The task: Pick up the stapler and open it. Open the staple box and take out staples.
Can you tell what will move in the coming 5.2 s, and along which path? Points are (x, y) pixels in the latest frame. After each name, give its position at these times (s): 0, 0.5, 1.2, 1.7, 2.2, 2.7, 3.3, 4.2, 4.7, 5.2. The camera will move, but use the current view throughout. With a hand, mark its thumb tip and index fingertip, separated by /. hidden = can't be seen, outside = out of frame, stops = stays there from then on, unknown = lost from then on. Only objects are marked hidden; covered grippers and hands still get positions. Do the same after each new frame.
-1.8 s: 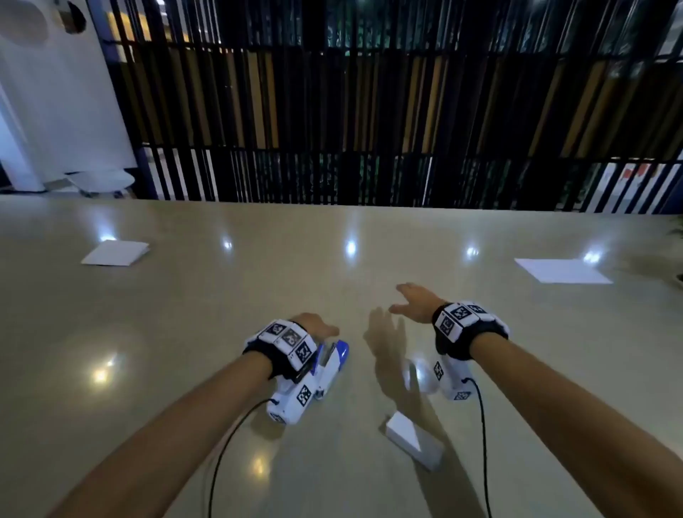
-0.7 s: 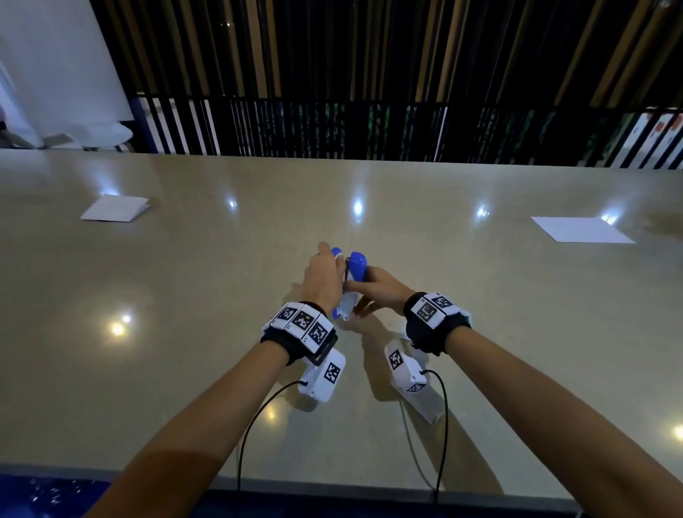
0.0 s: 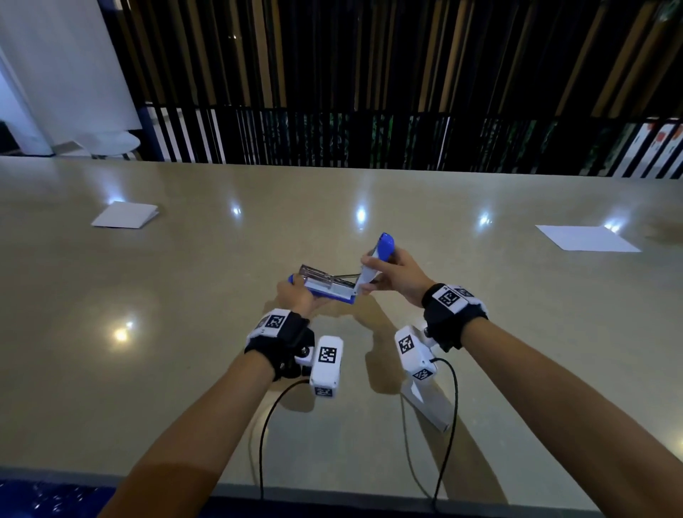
blue and white stapler: (350, 286) (351, 280) (355, 318) stops
small white staple box: (428, 405) (428, 405) (428, 405) (428, 405) (359, 315) (333, 279) (327, 277) stops
left hand: (303, 278)/(313, 284) (306, 296)/(309, 283) (314, 337)/(308, 326) (410, 404)/(426, 374) (362, 324)/(357, 315) (336, 293)/(332, 280) (332, 283)/(327, 271) (340, 282)/(329, 270) (334, 284)/(325, 265) (334, 283)/(327, 265)
right hand: (362, 260)/(367, 258) (393, 266)/(400, 261) (395, 296)/(400, 295) (402, 291)/(406, 286) (381, 287)/(374, 290) (336, 289)/(338, 274) (335, 279)/(338, 264) (350, 279)/(346, 271) (342, 280)/(342, 273) (333, 289)/(347, 286)

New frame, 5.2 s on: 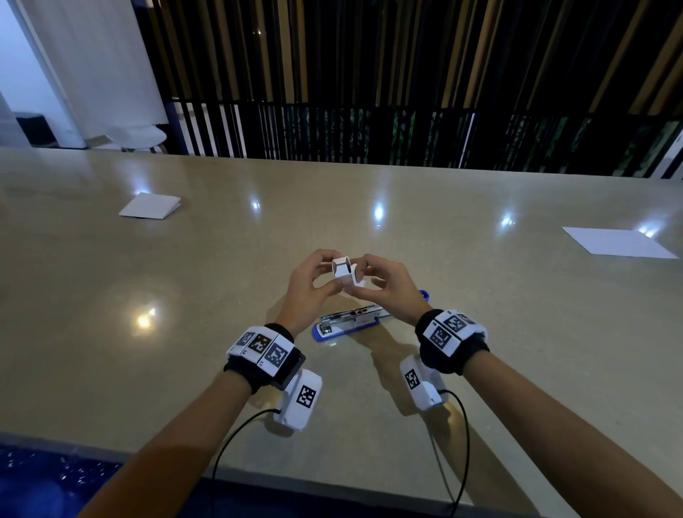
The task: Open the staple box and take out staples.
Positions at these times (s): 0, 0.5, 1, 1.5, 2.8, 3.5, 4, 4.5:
small white staple box: (344, 270) (351, 271) (354, 270) (358, 268) (362, 266) (362, 269) (355, 264) (356, 261)
strip of metal staples: hidden hidden hidden (354, 268) (357, 264) (341, 257) (329, 253) (327, 242)
left hand: (349, 278)/(342, 260) (345, 269)/(339, 253) (341, 266)/(351, 258) (348, 267)/(356, 261) (351, 265)/(350, 266) (316, 229)/(325, 229) (357, 250)/(359, 243) (346, 236)/(349, 234)
right hand: (347, 285)/(361, 282) (354, 283)/(365, 279) (359, 282)/(369, 283) (362, 279)/(368, 282) (368, 281)/(374, 281) (364, 278)/(377, 269) (359, 271)/(381, 247) (358, 267)/(382, 247)

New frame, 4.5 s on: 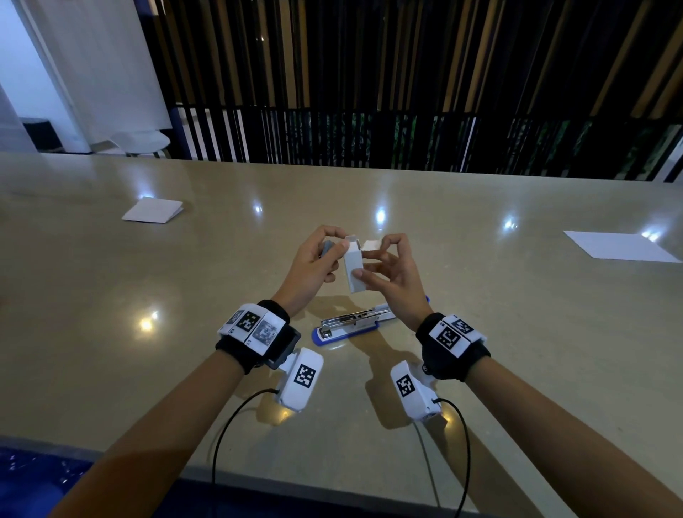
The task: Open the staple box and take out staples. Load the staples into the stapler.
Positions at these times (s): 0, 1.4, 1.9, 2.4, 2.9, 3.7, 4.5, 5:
small white staple box: (355, 266) (346, 267) (374, 366) (378, 381) stops
strip of metal staples: (327, 247) (324, 242) (331, 259) (337, 275) (349, 287) (362, 314) (361, 314) (342, 320)
left hand: (345, 241)/(348, 238) (341, 236)/(347, 240) (320, 258)/(326, 254) (336, 269)/(346, 263) (345, 292)/(354, 296) (347, 318)/(350, 311) (348, 313)/(347, 316) (325, 319)/(327, 318)
right hand: (357, 272)/(381, 252) (351, 268)/(355, 243) (385, 370)/(368, 349) (365, 281)/(358, 281) (354, 290)/(351, 279) (380, 318)/(373, 305) (383, 314)/(373, 307) (372, 318)/(360, 315)

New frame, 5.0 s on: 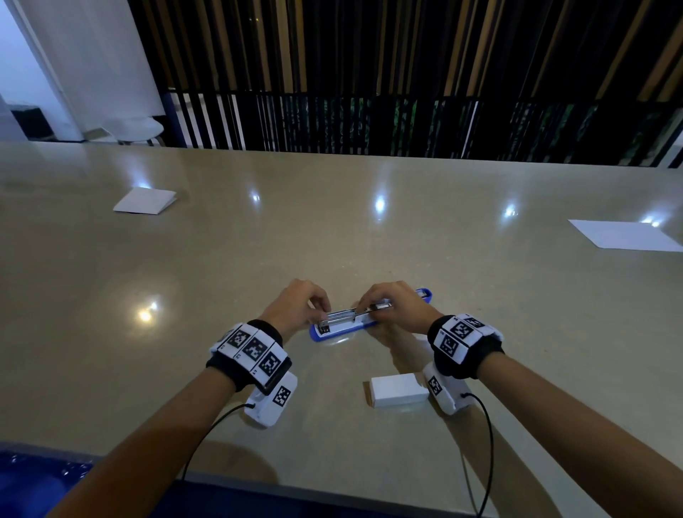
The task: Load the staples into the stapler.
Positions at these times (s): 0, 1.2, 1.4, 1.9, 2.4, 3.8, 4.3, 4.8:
left hand: (323, 314)/(325, 313) (328, 313)/(335, 314) (325, 316)/(333, 315) (337, 319)/(337, 312) stops
right hand: (372, 313)/(359, 310) (363, 313)/(356, 311) (362, 314)/(354, 312) (360, 315)/(354, 311) (356, 311)/(355, 309) (349, 307)/(352, 298) (350, 312)/(347, 306) (352, 315)/(346, 309)

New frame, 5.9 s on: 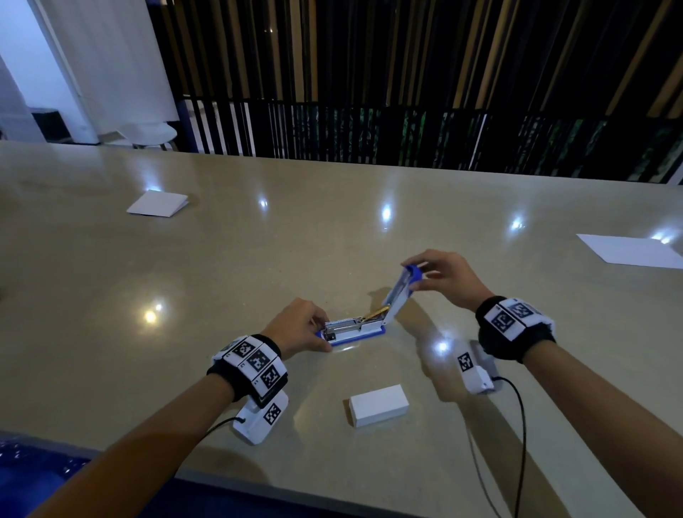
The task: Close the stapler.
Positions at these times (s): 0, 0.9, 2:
blue and white stapler: (376, 320) (338, 328) (352, 322)
small white staple box: (379, 405) (379, 405) (443, 352)
left hand: (335, 347)/(330, 333) (326, 350)/(323, 327) (355, 361)/(344, 332)
right hand: (410, 287)/(405, 269) (342, 332)/(330, 322) (456, 350)/(431, 341)

